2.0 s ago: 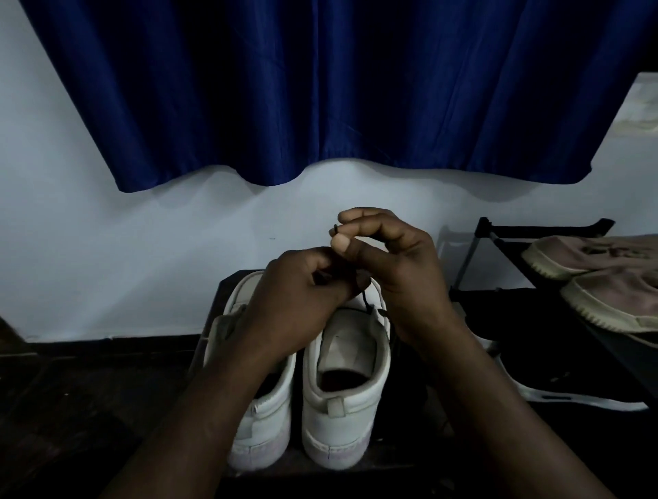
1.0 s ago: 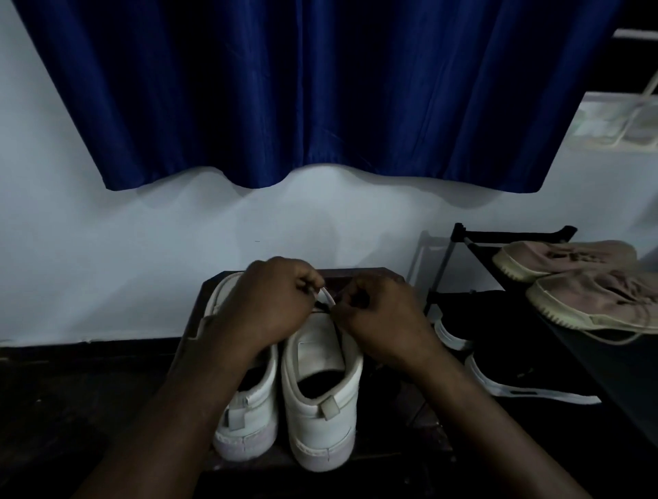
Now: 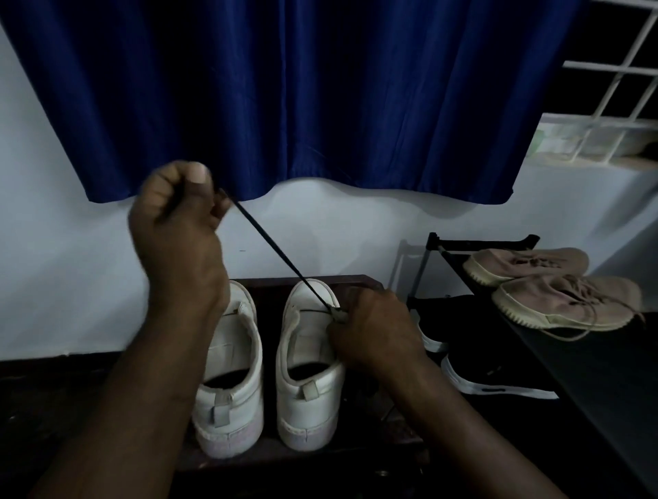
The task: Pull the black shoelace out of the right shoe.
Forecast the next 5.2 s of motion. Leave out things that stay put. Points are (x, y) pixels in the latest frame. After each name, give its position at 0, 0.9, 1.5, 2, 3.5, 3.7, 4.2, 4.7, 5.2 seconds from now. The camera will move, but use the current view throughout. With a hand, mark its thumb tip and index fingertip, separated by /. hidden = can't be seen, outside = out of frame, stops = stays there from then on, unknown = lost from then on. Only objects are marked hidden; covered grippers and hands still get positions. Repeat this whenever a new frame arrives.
black shoelace: (276, 248) (335, 309) (281, 249) (313, 279) (308, 294) (302, 289) (296, 280) (282, 259) (360, 239)
left hand: (203, 174)/(207, 176) (314, 305)/(320, 303) (219, 178)/(226, 188) (329, 278)/(322, 281) (300, 245)/(304, 238) (291, 244)/(301, 220) (300, 213)/(338, 236) (228, 178)/(265, 169) (255, 230)/(274, 236)
right hand: (338, 319)/(338, 308) (333, 316)/(341, 318) (339, 321)/(352, 324) (358, 335)/(345, 320) (356, 276)/(357, 287) (344, 286)/(345, 286) (303, 292)/(304, 245) (296, 324)/(288, 305) (443, 222)/(432, 206)

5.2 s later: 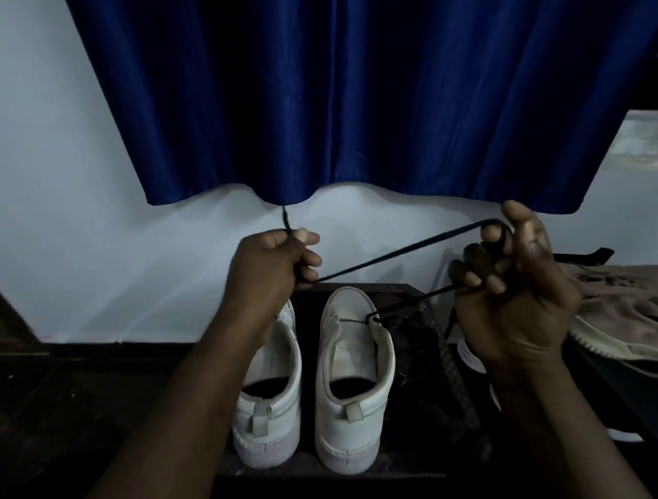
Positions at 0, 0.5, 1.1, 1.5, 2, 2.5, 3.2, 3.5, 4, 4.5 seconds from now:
black shoelace: (411, 248) (365, 295) (446, 312) (367, 315) (337, 310) (335, 318) (337, 313) (335, 313) (295, 285) (342, 317)
white sneaker: (354, 381) (354, 381) (354, 381) (352, 383) (345, 384) stops
left hand: (299, 234)/(317, 242) (368, 271)/(357, 294) (338, 282)/(342, 264) (341, 313)/(330, 319) (317, 308)/(338, 310) (315, 306)/(331, 313) (318, 311)/(329, 314) (313, 306)/(322, 315) (277, 231)/(286, 228) (317, 306)/(320, 312)
right hand: (510, 232)/(498, 214) (384, 269)/(381, 259) (488, 236)/(474, 225) (363, 289)/(355, 286) (343, 311)/(343, 310) (350, 316)/(341, 314) (337, 317)/(340, 306) (336, 318)/(339, 303) (338, 320)/(329, 311) (337, 321)/(345, 305)

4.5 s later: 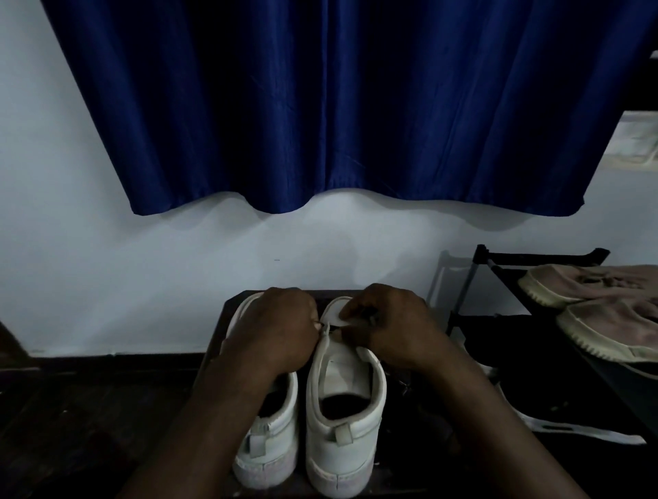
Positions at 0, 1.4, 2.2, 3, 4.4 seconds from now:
black shoelace: (339, 326) (328, 266) (320, 285) (327, 299) (349, 329)
left hand: (314, 316)/(317, 322) (300, 254)/(312, 260) (317, 280)/(325, 278) (329, 307)/(331, 305) (319, 315)/(315, 326)
right hand: (335, 331)/(343, 314) (333, 331)/(338, 309) (333, 333)/(337, 313) (371, 332)/(369, 327) (349, 340)/(340, 304)

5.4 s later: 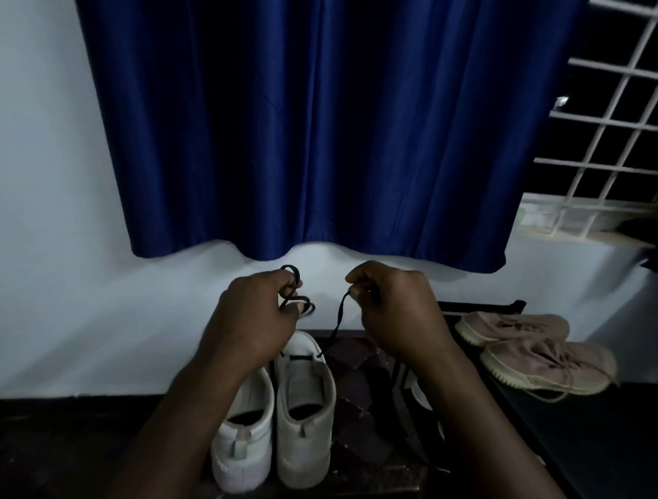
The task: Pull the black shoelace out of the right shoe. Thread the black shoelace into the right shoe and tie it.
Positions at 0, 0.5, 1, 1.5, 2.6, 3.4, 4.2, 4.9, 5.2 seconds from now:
black shoelace: (308, 307) (321, 246) (295, 214) (303, 94) outside outside outside outside outside
left hand: (301, 301)/(301, 285) (329, 149)/(344, 128) outside outside outside outside outside outside outside
right hand: (361, 292)/(346, 280) (365, 175)/(358, 147) outside outside outside outside outside outside outside

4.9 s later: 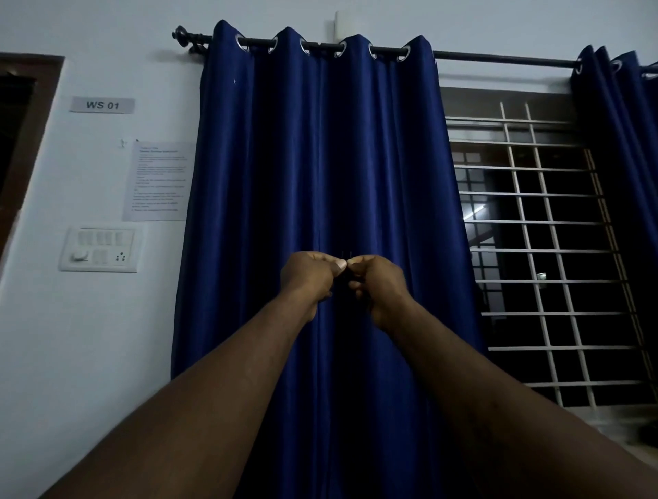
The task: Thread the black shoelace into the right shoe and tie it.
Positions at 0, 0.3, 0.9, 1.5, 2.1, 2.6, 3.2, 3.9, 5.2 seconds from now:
black shoelace: (333, 360) (330, 391) outside outside outside outside outside outside outside
left hand: (341, 263)/(341, 264) (333, 271)/(335, 273) outside outside outside outside outside outside outside
right hand: (355, 268)/(347, 265) (354, 275)/(347, 273) outside outside outside outside outside outside outside

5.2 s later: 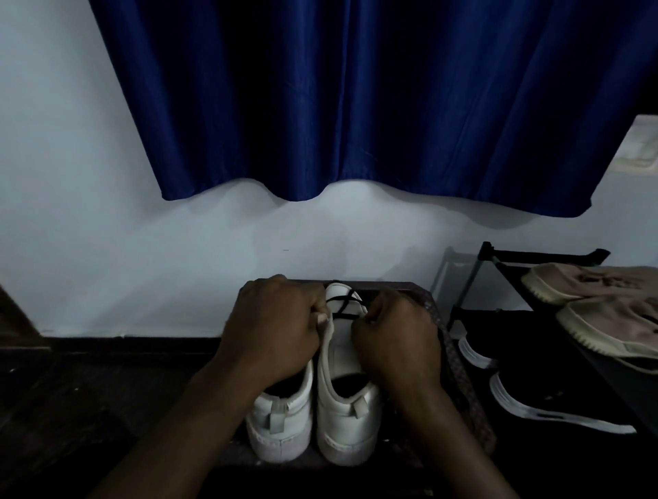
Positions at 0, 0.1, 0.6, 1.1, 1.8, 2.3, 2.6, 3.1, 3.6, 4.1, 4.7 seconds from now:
black shoelace: (344, 299) (342, 300) (275, 288) (338, 309) (319, 314) (345, 306) (292, 267) (354, 312) (338, 318) (360, 312) (354, 299)
white sneaker: (347, 376) (349, 376) (346, 377) (347, 378) (348, 377) (351, 376) (352, 377) (366, 376) stops
left hand: (322, 310)/(320, 311) (319, 303)/(324, 306) (199, 213)/(195, 205) (315, 315)/(318, 320) (300, 254)/(300, 260) (327, 272)/(325, 297) (246, 225)/(257, 236) (313, 236)/(313, 267) (312, 276)/(306, 290) (342, 287)/(340, 286) (370, 275)/(379, 247)
right hand: (367, 317)/(373, 317) (371, 318)/(376, 319) (368, 316)/(369, 314) (355, 329)/(360, 323) (370, 324)/(378, 331) (376, 324)/(380, 330) (380, 324)/(384, 328) (393, 325)/(401, 327) (382, 326)/(388, 326) (376, 327)/(383, 323) (377, 302)/(386, 264)

